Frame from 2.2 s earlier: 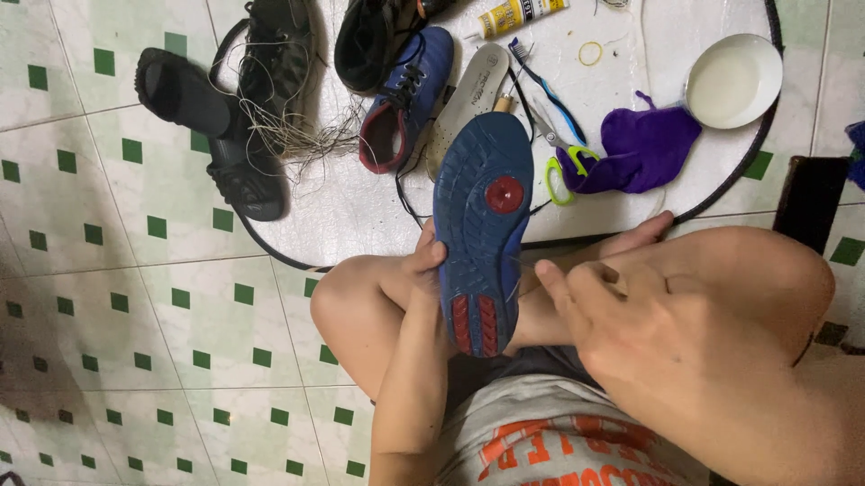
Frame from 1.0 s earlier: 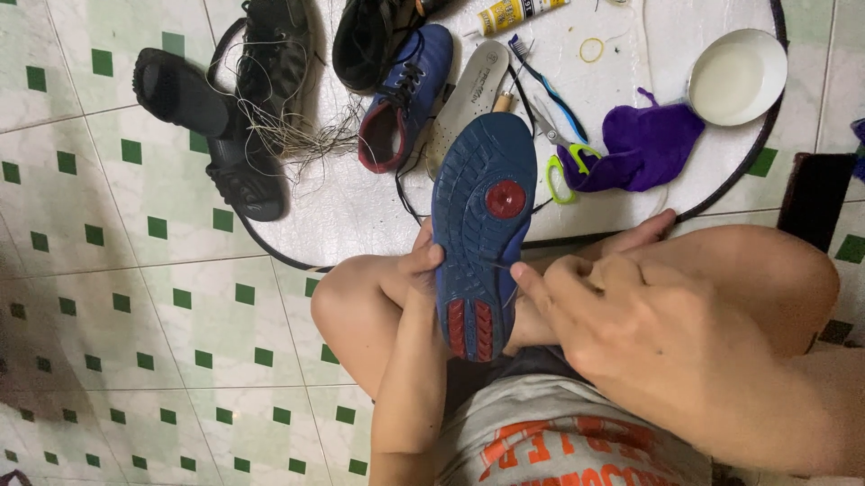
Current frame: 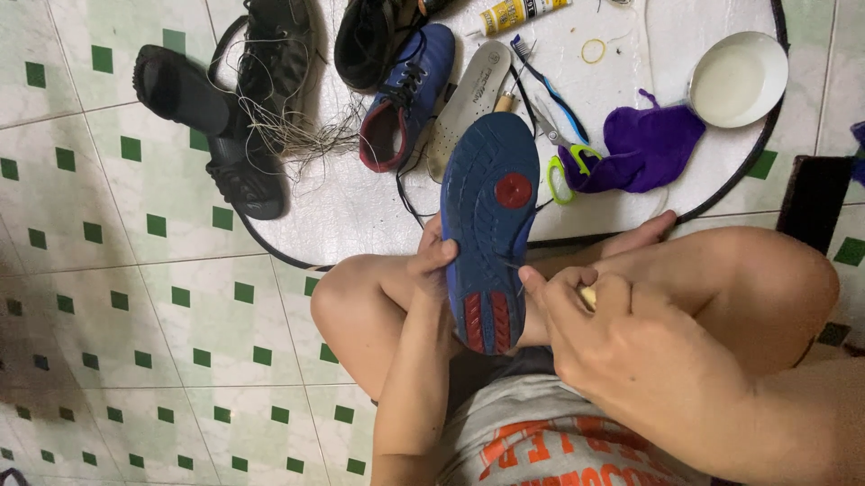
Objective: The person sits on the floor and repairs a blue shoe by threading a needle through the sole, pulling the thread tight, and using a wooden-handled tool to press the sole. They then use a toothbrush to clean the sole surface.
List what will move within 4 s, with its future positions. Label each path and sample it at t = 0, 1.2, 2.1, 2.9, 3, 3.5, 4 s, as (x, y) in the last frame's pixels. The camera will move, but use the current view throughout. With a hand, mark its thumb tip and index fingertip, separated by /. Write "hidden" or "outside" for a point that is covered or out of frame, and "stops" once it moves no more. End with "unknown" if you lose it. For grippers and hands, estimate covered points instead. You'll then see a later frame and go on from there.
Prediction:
blue shoe with blue and red sole: (488, 232) (489, 237) (486, 240) (485, 234) (484, 233) (482, 227) (472, 224)
wooden-handled tool with long metal shaft: (584, 293) (575, 284) (572, 272) (569, 267) (569, 268) (569, 271) (559, 271)
left hand: (457, 246)/(482, 206) (447, 249)/(482, 202) (445, 252)/(483, 208) (444, 245)/(485, 208) (445, 249)/(481, 208) (445, 244)/(478, 195) (435, 243)/(461, 191)
right hand: (575, 308)/(522, 266) (604, 314)/(526, 272) (609, 321)/(542, 290) (585, 293)/(521, 246) (584, 284)/(523, 250) (587, 300)/(525, 251) (570, 290)/(510, 250)

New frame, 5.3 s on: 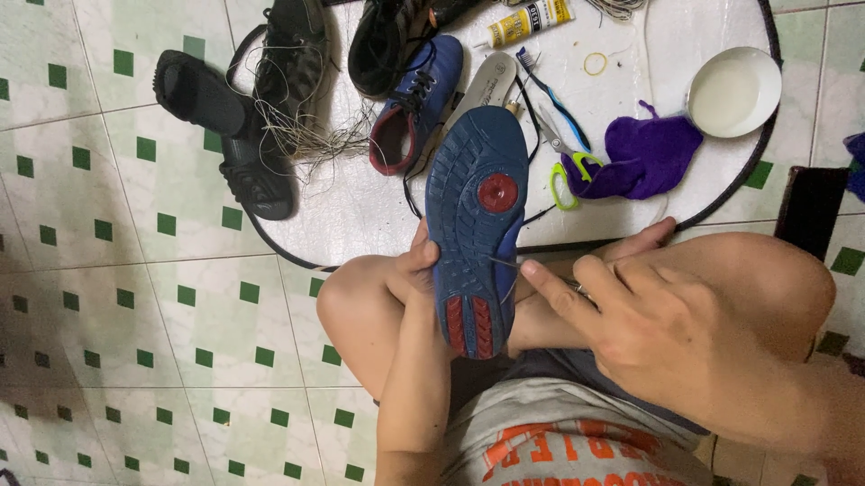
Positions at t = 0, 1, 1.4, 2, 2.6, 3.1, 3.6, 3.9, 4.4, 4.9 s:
blue shoe with blue and red sole: (476, 231) (481, 233) (479, 231) (492, 232) (492, 231) (488, 228) (497, 233) (489, 229) (478, 232) (482, 230)
wooden-handled tool with long metal shaft: (578, 285) (581, 279) (577, 275) (579, 273) (593, 275) (587, 272) (586, 275) (587, 271) (620, 160) (684, 194)
left hand: (438, 246)/(462, 194) (444, 246)/(471, 200) (442, 241)/(470, 199) (458, 246)/(487, 197) (458, 244)/(487, 197) (453, 241)/(479, 196) (464, 250)/(493, 203) (456, 240)/(483, 197) (432, 249)/(451, 193) (443, 249)/(459, 182)
right hand: (601, 303)/(529, 260) (594, 286)/(534, 256) (577, 286)/(528, 249) (574, 284)/(529, 251) (600, 287)/(544, 255) (591, 285)/(541, 251) (590, 293)/(541, 256) (590, 280)/(541, 249) (630, 146)/(594, 132) (647, 224)/(619, 200)

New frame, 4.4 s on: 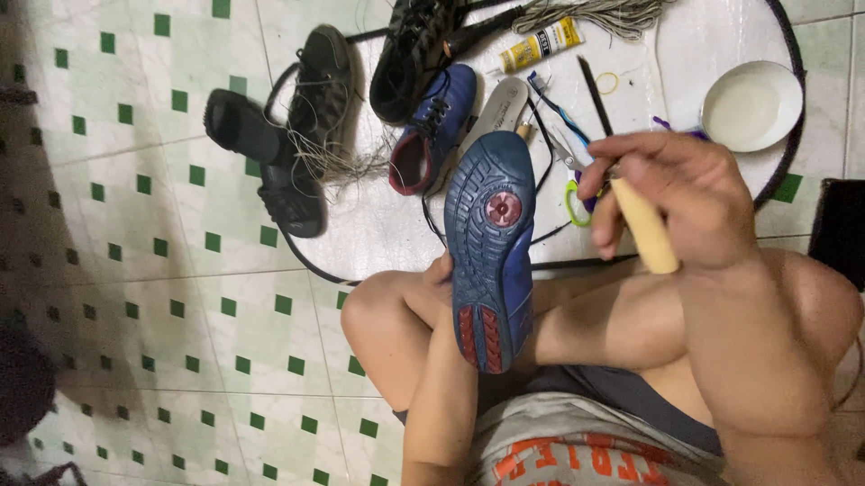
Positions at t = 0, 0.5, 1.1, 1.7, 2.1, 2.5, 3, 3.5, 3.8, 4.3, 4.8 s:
wooden-handled tool with long metal shaft: (618, 180) (677, 213) (623, 227) (628, 241) (624, 241) (623, 264) (613, 281) (614, 298) (618, 303) (616, 312) (622, 312)
left hand: (445, 265)/(463, 212) (456, 265)/(471, 200) (461, 271)/(470, 208) (462, 273)/(471, 205) (460, 278)/(467, 215) (457, 277)/(463, 215) (461, 276)/(462, 216) (465, 278)/(468, 219) (464, 281)/(473, 221) (468, 284)/(479, 224) (468, 288)/(482, 222)
right hand: (626, 166)/(592, 153) (639, 243)/(613, 219) (588, 245)/(574, 243) (586, 250)/(585, 247) (584, 251)/(582, 250) (575, 271)/(573, 272) (562, 285)/(558, 284) (562, 292)/(563, 294) (570, 296)/(566, 298) (560, 301)/(560, 303) (570, 303)/(567, 305)

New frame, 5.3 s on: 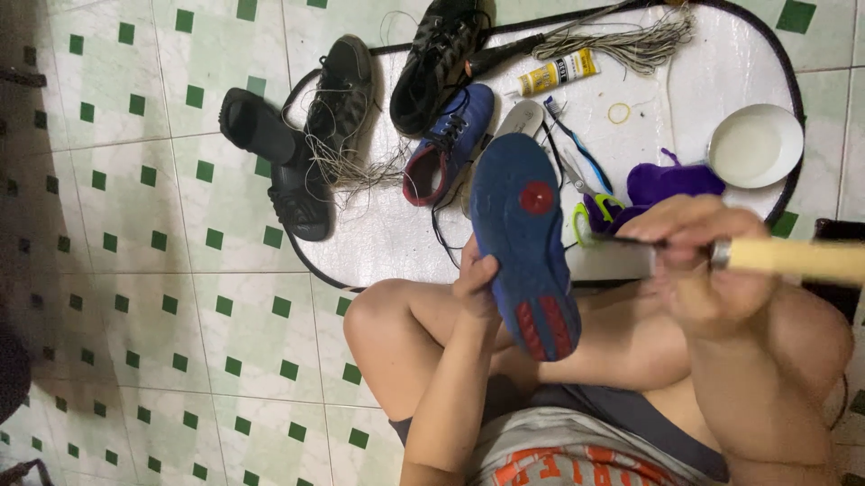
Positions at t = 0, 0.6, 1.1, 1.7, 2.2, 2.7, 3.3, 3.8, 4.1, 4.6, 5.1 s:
blue shoe with blue and red sole: (523, 244) (530, 259) (526, 261) (526, 260) (528, 257) (534, 240) (549, 194) stops
wooden-handled tool with long metal shaft: (735, 252) (693, 305) (673, 312) (660, 320) (677, 307) (674, 300) (723, 252) (724, 248) (720, 251) (705, 260) (704, 258)
left hand: (496, 262)/(513, 207) (495, 283)/(507, 215) (490, 287)/(508, 236) (491, 285)/(510, 221) (493, 282)/(512, 225) (496, 267)/(522, 217) (506, 228)/(530, 175) (508, 227)/(533, 160) (508, 235)/(521, 196) (510, 230)/(533, 171) (510, 230)/(527, 162)
right hand: (670, 248)/(679, 243) (618, 296)/(638, 293) (604, 303)/(613, 294) (597, 308)/(616, 299) (607, 296)/(625, 285) (602, 284)/(616, 277) (644, 236)/(664, 229) (638, 244)/(662, 231) (639, 239)/(663, 230) (628, 239)/(655, 233) (629, 237)/(660, 232)

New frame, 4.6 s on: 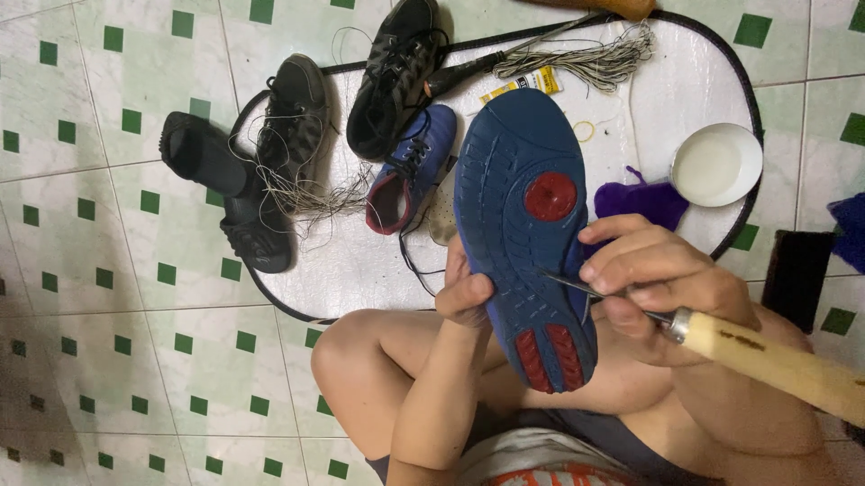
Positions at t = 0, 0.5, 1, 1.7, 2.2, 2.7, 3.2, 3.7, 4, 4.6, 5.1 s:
blue shoe with blue and red sole: (524, 239) (523, 241) (520, 246) (514, 247) (508, 251) (504, 250) (505, 253) (491, 244) (455, 254) (437, 264) (447, 260)
wooden-handled tool with long metal shaft: (697, 332) (697, 330) (697, 340) (665, 394) (604, 409) (611, 401) (646, 384) hidden (628, 140) (586, 133) (586, 133)
blue and white toothbrush: (558, 205) (558, 205) (558, 205) (558, 205) (558, 205) (558, 205) (558, 205) (558, 205) (558, 205) (535, 165) (527, 211)
left hand: (488, 282)/(509, 215) (488, 281)/(502, 204) (479, 270)/(512, 218) (478, 283)/(486, 199) (472, 280)/(474, 201) (470, 278)/(479, 205) (470, 278)/(479, 205) (455, 264)/(474, 208) (422, 270)/(425, 222) (406, 283)/(406, 242) (417, 287)/(417, 250)
right hand: (613, 300)/(644, 301) (615, 299)/(648, 300) (611, 304)/(635, 298) (576, 321)/(601, 324) (540, 334)/(562, 341) (539, 327)/(558, 336) (553, 305)/(576, 304) (686, 267)/(627, 256) (605, 139)/(605, 148) (547, 165)/(555, 160) (604, 148)/(613, 143)

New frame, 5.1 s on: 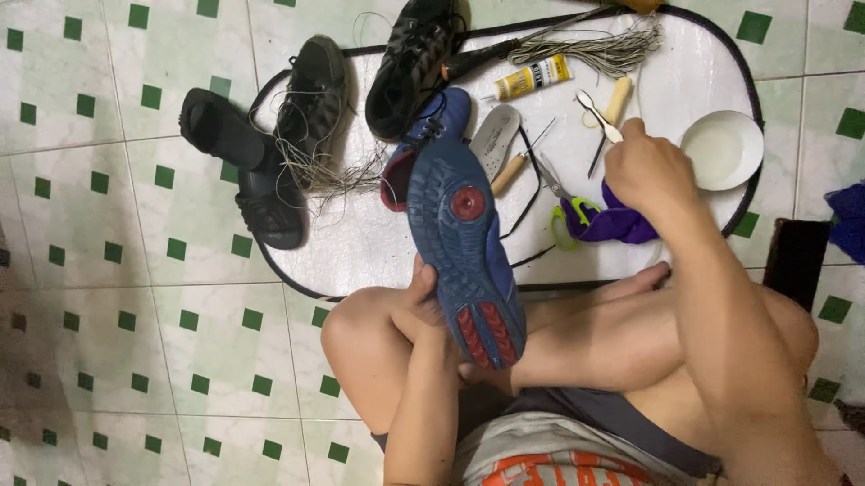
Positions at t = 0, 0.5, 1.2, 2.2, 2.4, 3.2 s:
blue shoe with blue and red sole: (465, 251) (479, 255) (493, 269) (489, 253) (501, 255) (475, 231)
blue and white toothbrush: (622, 142) (554, 243) (571, 214) (550, 340) (578, 268) (570, 331)
left hand: (435, 277)/(436, 241) (449, 272)/(469, 233) (468, 289)/(486, 243) (455, 259)/(479, 219) (468, 260)/(493, 221) (439, 224)/(466, 200)
right hand: (620, 148)/(628, 145) (604, 264)/(573, 250) (585, 236)/(560, 232) (572, 337)/(567, 339) (611, 281)/(586, 270) (585, 323)/(557, 313)

